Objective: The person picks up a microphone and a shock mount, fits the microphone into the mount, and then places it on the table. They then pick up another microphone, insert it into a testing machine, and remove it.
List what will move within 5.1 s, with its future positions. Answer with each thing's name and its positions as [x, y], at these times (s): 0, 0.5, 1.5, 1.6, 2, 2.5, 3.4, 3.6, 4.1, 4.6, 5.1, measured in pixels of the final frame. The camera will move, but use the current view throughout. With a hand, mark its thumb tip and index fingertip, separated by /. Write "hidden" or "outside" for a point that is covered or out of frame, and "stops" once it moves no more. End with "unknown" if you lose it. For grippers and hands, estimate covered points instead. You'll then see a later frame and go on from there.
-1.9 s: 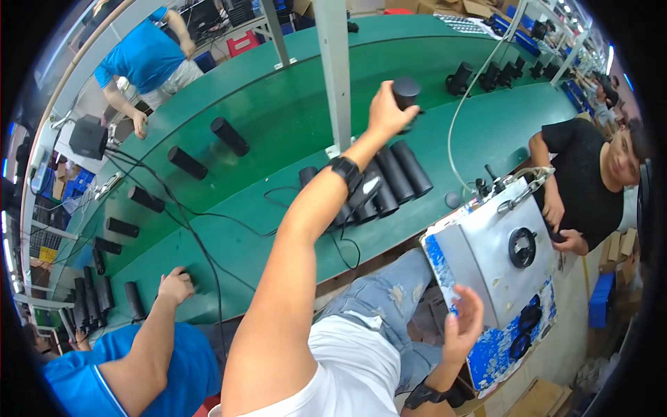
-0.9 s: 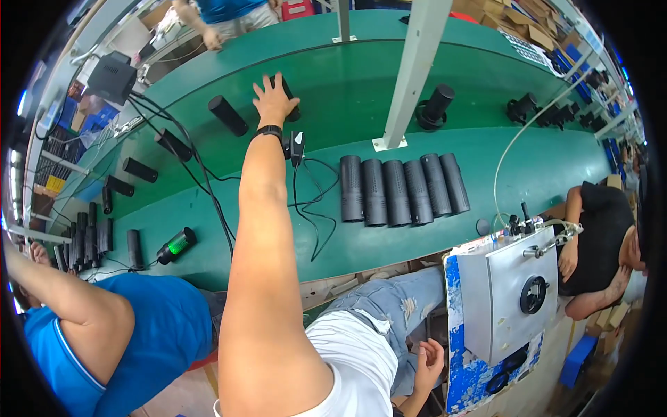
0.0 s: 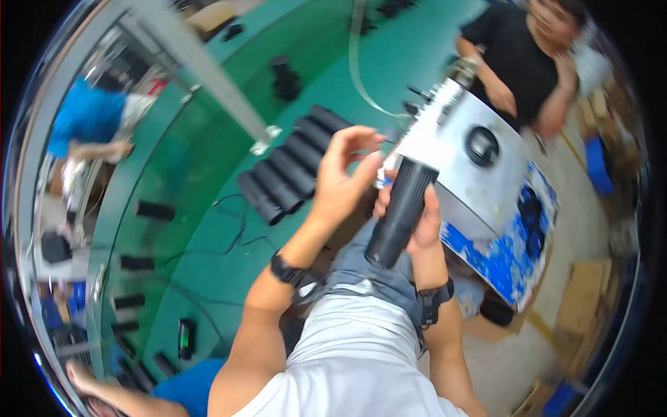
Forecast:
black cylindrical microphone: [400, 213] [493, 234] [503, 137] [504, 138] [507, 139] [509, 138] [519, 170] [533, 207] [544, 212] [541, 212] [545, 222]
black ring shock mount: [482, 146] [482, 146] [482, 146] [482, 146] [482, 146] [482, 146] [465, 210] [469, 228] [482, 224] [476, 227] [481, 231]
left hand: [386, 168]/[383, 144] [435, 209]/[456, 246] [426, 221]/[433, 231] [426, 213]/[433, 223] [429, 139]/[433, 142] [422, 89]/[414, 85] [441, 189]/[479, 185] [443, 193]/[483, 196] [473, 243]/[483, 190] [473, 244]/[473, 188] [483, 247]/[482, 189]
right hand: [442, 188]/[393, 175] [528, 265]/[526, 208] [504, 135]/[508, 118] [498, 136]/[501, 120] [497, 129]/[512, 132] [498, 127]/[511, 131] [543, 204]/[550, 150] [540, 237]/[537, 169] [551, 229]/[546, 178] [527, 221]/[549, 181] [531, 230]/[557, 189]

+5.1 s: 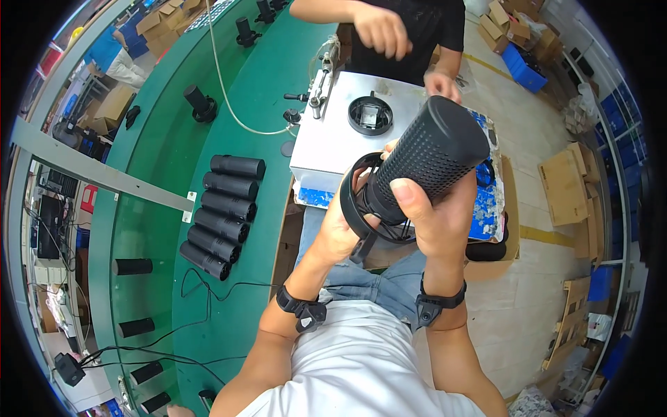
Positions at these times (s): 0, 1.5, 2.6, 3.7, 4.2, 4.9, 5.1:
black cylindrical microphone: [425, 160] [444, 188] [446, 208] [168, 135] [175, 134] stops
black ring shock mount: [381, 200] [385, 216] [383, 213] [180, 146] [185, 142] stops
black cylindrical microphone: [132, 266] [132, 266] [132, 266] [132, 266] [106, 223] [214, 256] [305, 250]
left hand: [379, 219]/[363, 160] [409, 254]/[343, 172] [376, 248]/[359, 186] [176, 135]/[150, 136] [112, 197]/[98, 202] [162, 237]/[174, 226] [248, 205]/[263, 175]
right hand: [395, 183]/[424, 117] [445, 218]/[450, 130] [462, 255]/[468, 149] [366, 230]/[365, 201] [394, 239]/[395, 220] [342, 212]/[333, 196] [292, 212]/[266, 232]

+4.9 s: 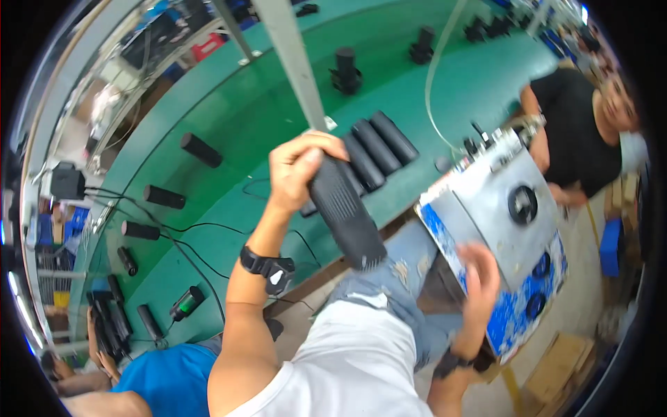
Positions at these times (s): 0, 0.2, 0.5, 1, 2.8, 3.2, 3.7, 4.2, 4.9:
black cylindrical microphone: [345, 211] [414, 266] [480, 269] [517, 286] [535, 207] [591, 195] [549, 267] [542, 270] [526, 288]
black ring shock mount: [522, 204] [522, 204] [522, 204] [522, 204] [522, 204] [573, 192] [537, 280] [523, 294] [494, 314]
left hand: [320, 156]/[336, 155] [437, 210]/[456, 194] [455, 290]/[466, 258] [467, 267]/[473, 302] [472, 131]/[466, 122] [520, 211]/[527, 143] [514, 314]/[533, 209] [509, 292]/[522, 229] [478, 277]/[503, 254]
right hand: [470, 267]/[467, 245] [456, 243]/[407, 231] [521, 269]/[514, 249] [556, 300]/[564, 268] [534, 190]/[544, 185] [619, 185]/[625, 166] [598, 297]/[620, 251] [588, 310]/[614, 270] [570, 350]/[597, 257]

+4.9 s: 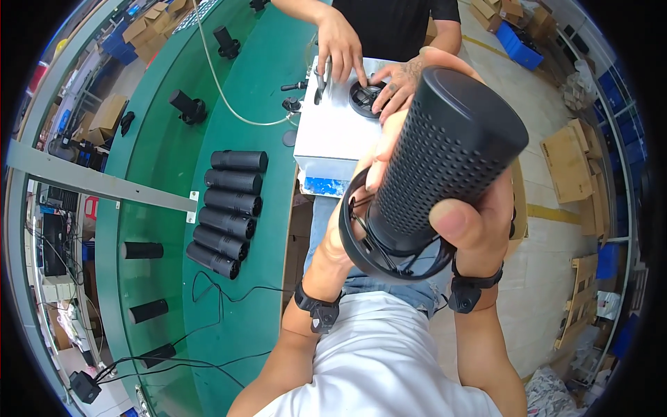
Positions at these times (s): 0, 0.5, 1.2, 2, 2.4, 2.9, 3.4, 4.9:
black cylindrical microphone: [440, 158] [458, 188] [455, 181] [471, 161] [464, 172] [453, 179] [498, 177] [459, 197]
black ring shock mount: [396, 225] [405, 248] [406, 236] [425, 229] [427, 238] [422, 246] [447, 219] [405, 241]
left hand: [346, 210]/[378, 159] [376, 243]/[391, 147] [402, 276]/[389, 154] [407, 289]/[424, 188] [404, 299]/[415, 215] [413, 295]/[402, 249] [409, 265]/[380, 173] [369, 210]/[397, 197]
right hand: [428, 231]/[425, 57] [434, 267]/[443, 92] [422, 242]/[457, 101] [442, 227]/[465, 115] [445, 228]/[462, 103] [440, 239]/[469, 107] [475, 236]/[506, 99] [501, 261]/[485, 98]

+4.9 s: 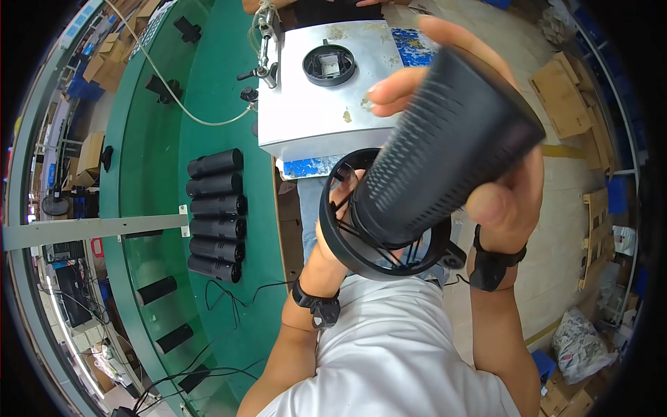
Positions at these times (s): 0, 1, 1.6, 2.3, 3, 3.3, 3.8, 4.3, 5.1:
black cylindrical microphone: [443, 151] [409, 140] [306, 140] [142, 175] [137, 150] stops
black ring shock mount: [386, 216] [368, 210] [226, 185] [157, 175] [149, 152] stops
black cylindrical microphone: [140, 235] [140, 235] [140, 235] [140, 235] [38, 218] [245, 134] [391, 106] [432, 125] [367, 43]
left hand: [339, 189]/[372, 165] [391, 214]/[391, 178] [304, 187]/[257, 141] [127, 167]/[122, 185] [103, 161]/[99, 158] [179, 167]/[175, 110] [336, 149]/[364, 134] [325, 129]/[377, 134] [316, 156]/[337, 159]
right hand: [476, 268]/[434, 27] [406, 213]/[404, 29] [257, 200]/[245, 127] [166, 365]/[184, 360] outside [271, 118]/[255, 43] [420, 47]/[367, 42] [448, 70]/[383, 37] [334, 23]/[329, 10]

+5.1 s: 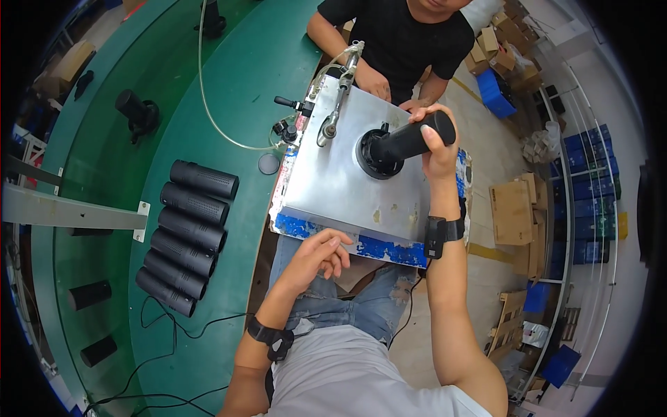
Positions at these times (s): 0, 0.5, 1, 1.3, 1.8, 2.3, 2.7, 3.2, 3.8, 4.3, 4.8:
black cylindrical microphone: [412, 140] [399, 137] [397, 139] [398, 138] [317, 185] [119, 121] [139, 110] stops
black ring shock mount: [379, 153] [379, 153] [379, 153] [379, 153] [321, 204] [139, 129] [148, 123] stops
black cylindrical microphone: [81, 251] [81, 251] [81, 251] [81, 251] [81, 251] [81, 251] [81, 251] [167, 270] [413, 272] [453, 241] [487, 194]
left hand: [335, 237]/[349, 244] [288, 128]/[288, 126] [291, 97]/[283, 97] [290, 103]/[276, 95] [340, 212]/[309, 151] [142, 107]/[118, 116] [98, 109]/[87, 121] [95, 158]/[89, 155] [416, 270]/[454, 225] [381, 235]/[407, 265] [373, 223]/[400, 259]
right hand: [424, 132]/[423, 112] [388, 125]/[405, 119] [394, 141]/[396, 118] [393, 144]/[396, 120] [335, 245]/[340, 135] [419, 273]/[421, 256] [421, 270]/[425, 259] [427, 276]/[431, 267] [452, 266]/[387, 251] [499, 242]/[476, 201] [478, 190]/[475, 155]

